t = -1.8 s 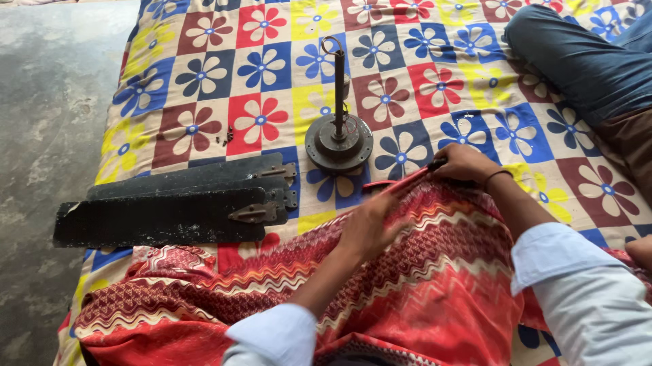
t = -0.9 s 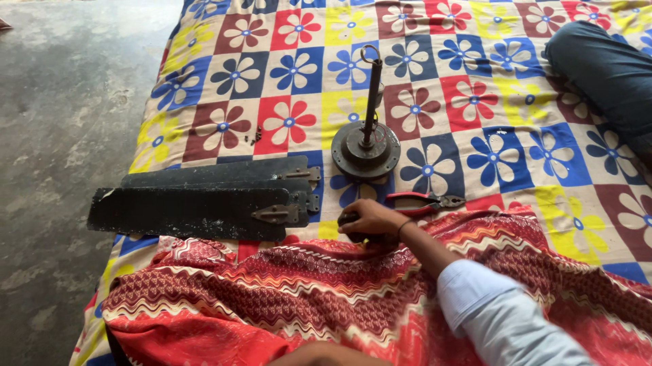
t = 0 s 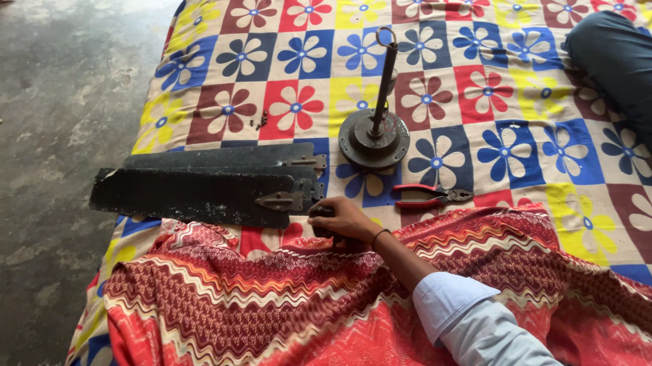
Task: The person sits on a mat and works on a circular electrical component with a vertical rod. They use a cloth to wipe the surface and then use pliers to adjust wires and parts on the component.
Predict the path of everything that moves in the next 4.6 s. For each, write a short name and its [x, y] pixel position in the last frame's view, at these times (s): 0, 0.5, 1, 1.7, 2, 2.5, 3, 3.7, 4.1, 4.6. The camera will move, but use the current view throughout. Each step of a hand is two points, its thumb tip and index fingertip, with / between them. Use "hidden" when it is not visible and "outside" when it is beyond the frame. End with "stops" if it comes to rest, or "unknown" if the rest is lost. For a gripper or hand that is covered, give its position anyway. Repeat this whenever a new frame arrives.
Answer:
ceiling fan motor with rod: [374, 138] [374, 138] [374, 138] [374, 138] [379, 131] [382, 134] [380, 161] [373, 193] [364, 178] [385, 169]
dark checked rag: [330, 226] [246, 283] [256, 280] [401, 184] [395, 180] [404, 182] [414, 182] [408, 191] [413, 183] [419, 173]
red zigzag-patterned cloth: [346, 290] [357, 292] [362, 290] [369, 267] stops
left hand: [218, 336]/[218, 326] [124, 234]/[119, 244] [110, 258]/[103, 267] [346, 142]/[328, 134] [385, 129]/[370, 129] [386, 131]/[374, 129] [366, 148]/[359, 159] [361, 171]/[353, 185] [342, 179]/[332, 167] [372, 204]/[358, 187]
right hand: [310, 221]/[312, 214] [214, 325]/[207, 308] [211, 342]/[201, 327] [423, 167]/[415, 166] [415, 171]/[409, 169] [425, 171]/[420, 170] [431, 171]/[425, 168] [417, 175]/[410, 178] [378, 183]/[393, 156] [412, 166]/[426, 151]

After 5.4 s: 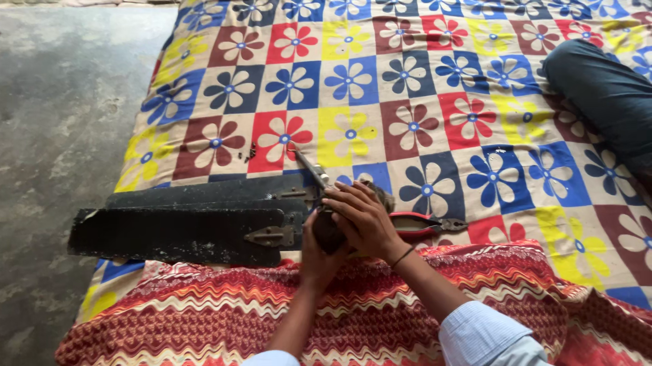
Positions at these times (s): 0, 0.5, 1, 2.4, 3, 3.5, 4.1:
ceiling fan motor with rod: [344, 219] [356, 214] [356, 215] [389, 183] [391, 173] stops
dark checked rag: [372, 193] [370, 180] [372, 179] [397, 193] [388, 197] [372, 195] [382, 182]
left hand: [355, 238]/[319, 207] [356, 189]/[351, 186] [330, 198]/[341, 197] [385, 149]/[383, 139] [332, 147]/[377, 136] [316, 144]/[346, 139] [381, 166]/[379, 147]
right hand: [345, 209]/[337, 195] [364, 202]/[365, 182] [381, 191]/[373, 180] [387, 191]/[395, 167] [392, 184]/[384, 169] [376, 189]/[372, 172] [400, 168]/[405, 149]

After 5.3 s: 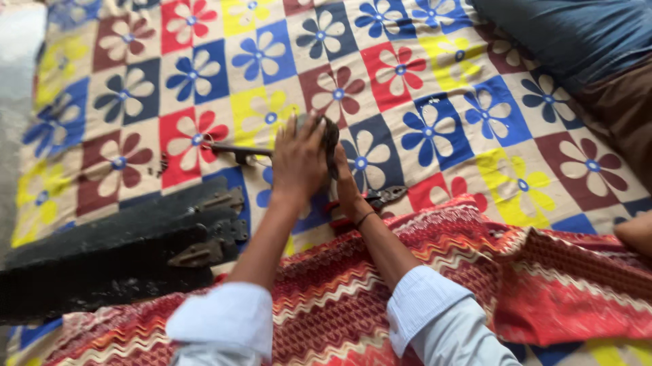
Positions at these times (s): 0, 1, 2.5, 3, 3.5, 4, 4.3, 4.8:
ceiling fan motor with rod: [316, 155] [315, 163] [343, 203] [312, 184] [305, 192] [300, 179] [308, 179] [299, 182]
dark checked rag: [332, 153] [336, 164] [360, 165] [332, 167] [330, 193] [313, 182] [326, 159] [318, 171]
left hand: [323, 143]/[322, 120] [307, 120]/[308, 115] [290, 134]/[276, 134] [302, 112]/[298, 125] [299, 133]/[305, 145] [278, 179]/[256, 171] [300, 213]/[280, 204] [270, 175]/[265, 166]
right hand: [339, 147]/[331, 135] [340, 161]/[342, 143] [365, 163]/[360, 170] [343, 173]/[333, 167] [318, 169]/[312, 158] [316, 201]/[312, 178] [326, 158]/[319, 147] [317, 191]/[317, 171]

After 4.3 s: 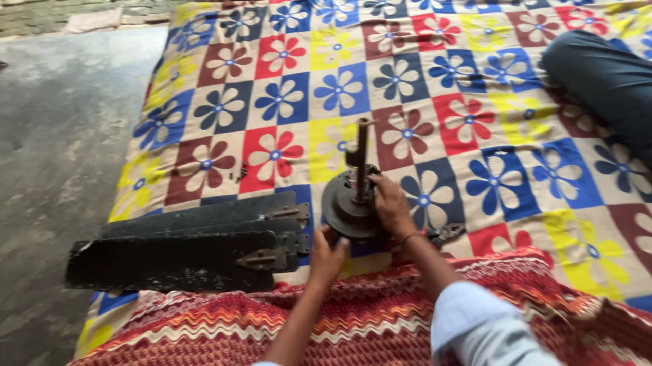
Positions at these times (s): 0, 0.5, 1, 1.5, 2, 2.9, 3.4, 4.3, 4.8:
ceiling fan motor with rod: [357, 203] [347, 205] [349, 207] [347, 200] [340, 197] [344, 206] [341, 204] [348, 202] [342, 200]
dark checked rag: [377, 188] [371, 198] [372, 205] [367, 200] [355, 224] [311, 189] [309, 215] [315, 207] [350, 228]
left hand: [344, 235]/[325, 222] [320, 194]/[316, 185] [319, 211]/[311, 200] [316, 200]/[307, 187] [321, 211]/[299, 201] [315, 192]/[312, 187] [315, 225]/[312, 208] [316, 214]/[318, 203] [349, 226]/[355, 223]
right hand: [377, 187]/[372, 176] [366, 217]/[368, 197] [362, 183]/[358, 173] [378, 181]/[382, 177] [370, 212]/[378, 219] [345, 235]/[374, 185] [337, 231]/[370, 183] [339, 228]/[378, 188] [346, 230]/[350, 204]

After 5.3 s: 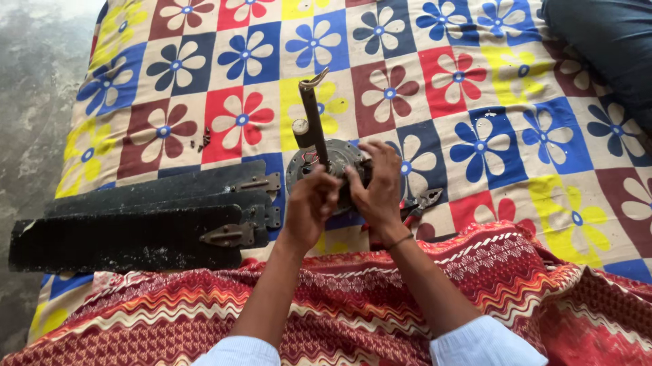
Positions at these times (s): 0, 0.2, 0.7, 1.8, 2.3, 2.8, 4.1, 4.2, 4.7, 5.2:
dark checked rag: [357, 175] [353, 184] [353, 184] [353, 184] [353, 184] [353, 184] [353, 184] [353, 184] [353, 184] [347, 185]
left hand: [316, 168]/[332, 181] [287, 166]/[306, 191] [290, 178]/[299, 203] [317, 195]/[312, 214] [318, 193]/[316, 216] [319, 192]/[313, 215] [316, 184]/[316, 206] [313, 190]/[314, 213] [304, 183]/[307, 205] [288, 178]/[275, 172]
right hand: [352, 167]/[363, 150] [318, 194]/[309, 190] [299, 224]/[298, 208] [306, 238]/[305, 215] [307, 240]/[304, 214] [310, 241]/[305, 217] [311, 227]/[305, 199] [311, 231]/[302, 209] [305, 234]/[299, 199] [342, 183]/[348, 167]

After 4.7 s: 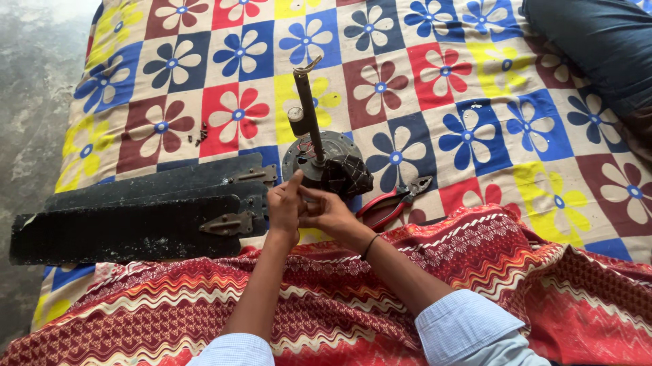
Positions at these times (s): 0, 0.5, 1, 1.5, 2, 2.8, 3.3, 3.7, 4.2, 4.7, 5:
dark checked rag: [347, 176] [338, 174] [336, 156] [342, 166] [347, 159] [370, 164] [335, 182] [311, 193] [300, 177] [287, 180] [289, 143]
left hand: [297, 172]/[300, 193] [281, 169]/[269, 165] [332, 192]/[287, 153] [331, 190]/[285, 153] [329, 188]/[289, 153] [329, 186]/[287, 152] [309, 168]/[300, 165] [306, 184]/[306, 178] [282, 173]/[300, 178] [287, 183]/[286, 170] [295, 146]/[293, 138]
right hand: [299, 221]/[292, 188] [333, 172]/[338, 157] [348, 157]/[336, 137] [352, 182]/[342, 156] [358, 164]/[351, 152] [359, 162]/[363, 178] [336, 189]/[333, 184] [329, 191]/[316, 185] [320, 186]/[315, 176] [313, 207]/[339, 148] [318, 215]/[344, 148]

